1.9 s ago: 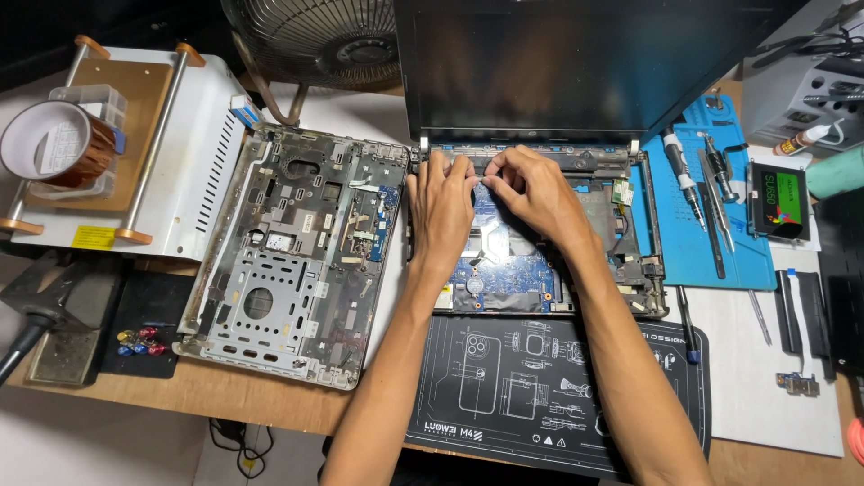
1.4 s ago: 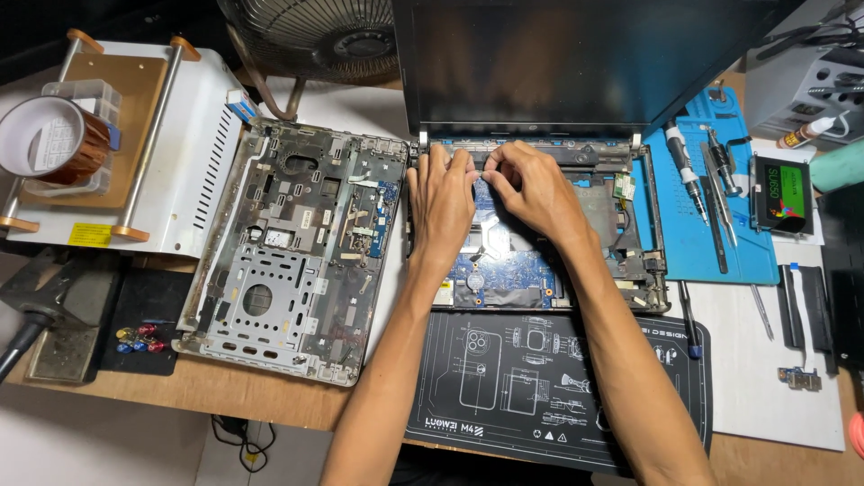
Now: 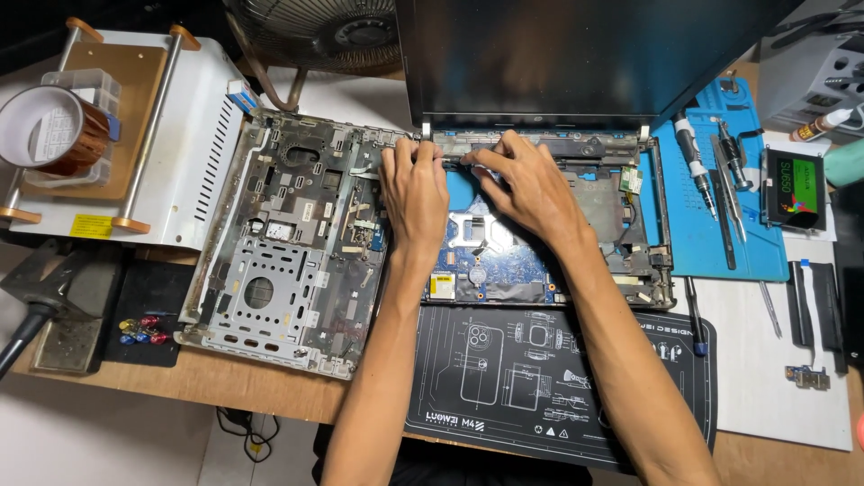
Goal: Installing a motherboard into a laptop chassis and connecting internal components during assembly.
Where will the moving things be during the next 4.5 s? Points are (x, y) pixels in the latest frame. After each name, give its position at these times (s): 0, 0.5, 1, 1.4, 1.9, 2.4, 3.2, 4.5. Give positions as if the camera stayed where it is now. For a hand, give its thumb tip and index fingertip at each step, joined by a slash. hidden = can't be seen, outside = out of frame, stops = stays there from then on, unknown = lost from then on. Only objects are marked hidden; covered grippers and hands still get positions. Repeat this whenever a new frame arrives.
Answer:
left hand: (433, 162)/(441, 163) (431, 171)/(443, 166) (433, 175)/(445, 169) (435, 173)/(444, 168) (421, 171)/(433, 164) (415, 170)/(421, 163) (424, 163)/(430, 159) (433, 163)/(432, 155)
right hand: (480, 174)/(471, 167) (478, 175)/(474, 171) (478, 177)/(473, 172) (478, 177)/(471, 173) (471, 180)/(467, 173) (471, 178)/(466, 170) (471, 177)/(460, 165) (496, 155)/(488, 146)

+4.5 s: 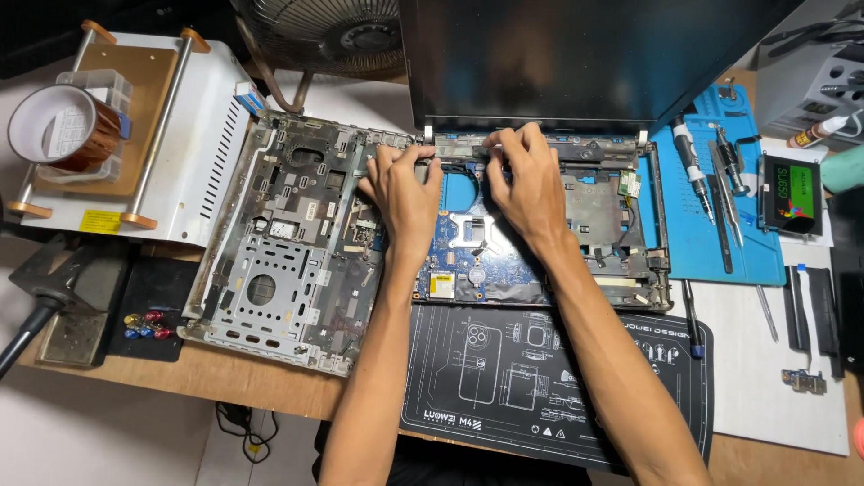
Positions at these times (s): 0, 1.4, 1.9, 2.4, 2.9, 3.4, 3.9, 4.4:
left hand: (433, 164)/(432, 157) (431, 168)/(429, 163) (422, 171)/(433, 169) (411, 172)/(429, 166) (418, 170)/(435, 169) (439, 171)/(458, 171) stops
right hand: (495, 157)/(487, 148) (472, 183)/(454, 167) (472, 182)/(461, 167) (469, 179)/(455, 171) (500, 172)/(485, 156) (490, 177)/(482, 161) (490, 181)/(478, 165) (489, 181)/(476, 170)

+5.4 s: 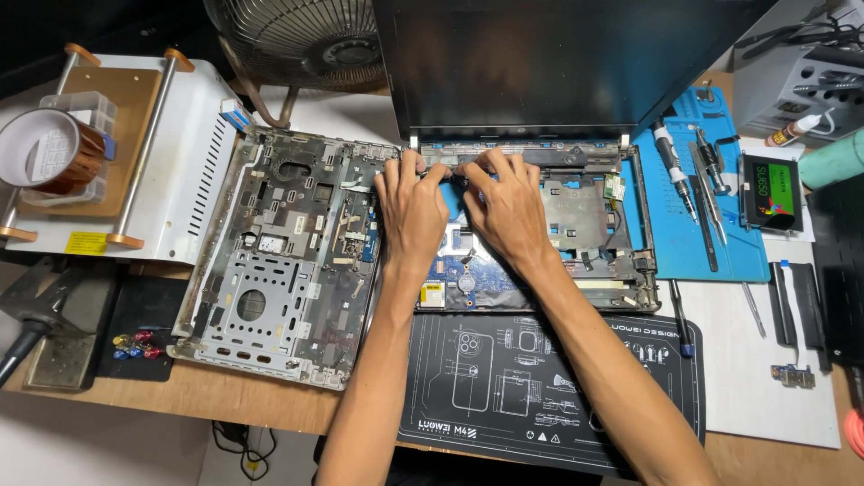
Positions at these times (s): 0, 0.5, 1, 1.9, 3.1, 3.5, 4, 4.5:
left hand: (427, 182)/(447, 181) (431, 184)/(447, 179) (435, 183)/(461, 178) (443, 187)/(466, 179) (441, 189)/(465, 177) (403, 177)/(426, 155) (402, 185)/(416, 164) (408, 172)/(418, 164)
right hand: (475, 188)/(463, 178) (470, 189)/(459, 175) (514, 171)/(498, 173) (497, 178)/(480, 178) (496, 179)/(478, 177) (497, 179)/(478, 164) (493, 183)/(476, 165) (490, 185)/(474, 166)

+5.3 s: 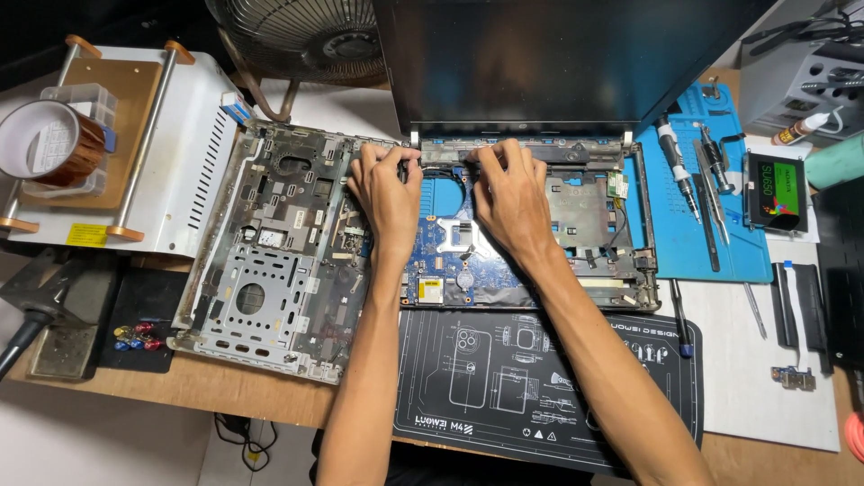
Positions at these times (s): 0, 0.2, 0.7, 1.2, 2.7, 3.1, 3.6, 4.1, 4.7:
left hand: (412, 165)/(415, 161) (412, 166)/(416, 162) (410, 167)/(417, 163) (407, 168)/(416, 164) (410, 173)/(418, 164) (409, 169)/(419, 160) (412, 165)/(422, 161) (429, 165)/(439, 156) (452, 174)/(465, 170)
right hand: (483, 181)/(472, 162) (483, 182)/(472, 162) (482, 182)/(473, 163) (481, 182)/(473, 162) (483, 181)/(473, 164) (482, 181)/(474, 165) (497, 160)/(488, 155) (592, 148)/(596, 161) (615, 183)/(634, 189)

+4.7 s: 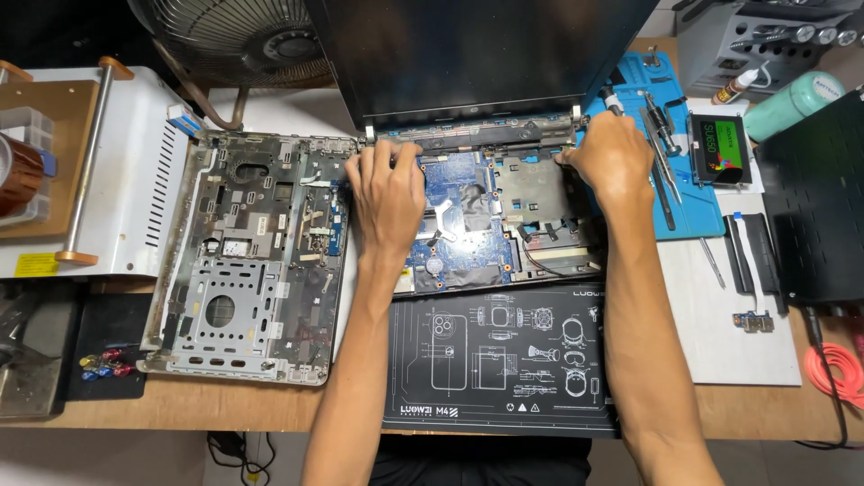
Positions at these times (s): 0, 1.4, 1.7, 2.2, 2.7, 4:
small green wireless card: hidden (418, 215) (406, 233) (401, 257) stops
left hand: (406, 162)/(419, 157) (383, 199)/(395, 190) (368, 271)/(382, 250) (376, 287)/(388, 260) (381, 287)/(396, 263) (389, 284)/(389, 256)
right hand: (568, 156)/(587, 160) (427, 214)/(419, 205) (411, 231)/(410, 225) (403, 248)/(405, 250) stops

